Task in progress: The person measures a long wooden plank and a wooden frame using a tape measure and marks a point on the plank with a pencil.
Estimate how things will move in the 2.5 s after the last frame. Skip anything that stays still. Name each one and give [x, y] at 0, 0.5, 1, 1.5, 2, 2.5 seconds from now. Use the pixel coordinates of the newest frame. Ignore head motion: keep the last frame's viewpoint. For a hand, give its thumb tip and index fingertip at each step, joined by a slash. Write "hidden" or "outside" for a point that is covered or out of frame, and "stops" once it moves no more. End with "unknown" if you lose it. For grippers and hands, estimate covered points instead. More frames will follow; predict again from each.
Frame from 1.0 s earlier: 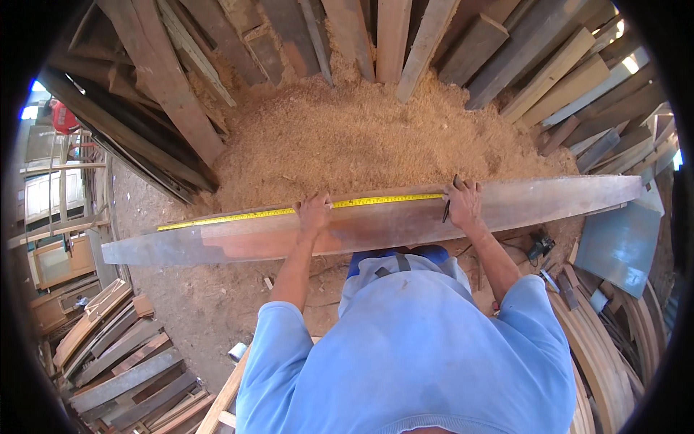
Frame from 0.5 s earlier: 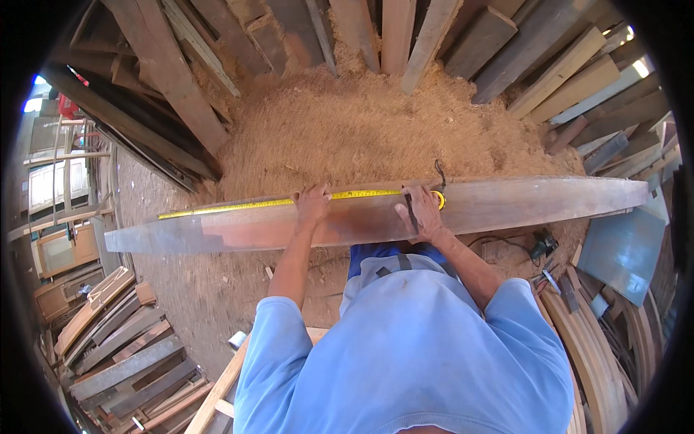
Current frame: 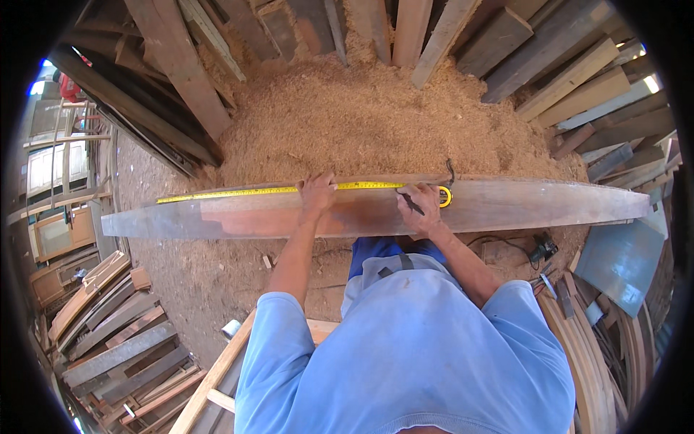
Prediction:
yellow tape measure: [345, 187] [344, 186] [344, 186] [344, 186] [344, 185] [323, 201]
dark pencil: [412, 203] [411, 203] [411, 202] [412, 203] [419, 202] [438, 224]
left hand: [333, 188]/[330, 185] [334, 189]/[331, 185] [334, 188]/[331, 185] [333, 188]/[330, 184] [334, 186]/[331, 183] [365, 206]/[362, 201]
right hand: [401, 199]/[401, 192] [401, 200]/[402, 192] [400, 198]/[401, 193] [401, 201]/[400, 193] [416, 208]/[416, 180] [441, 223]/[429, 205]

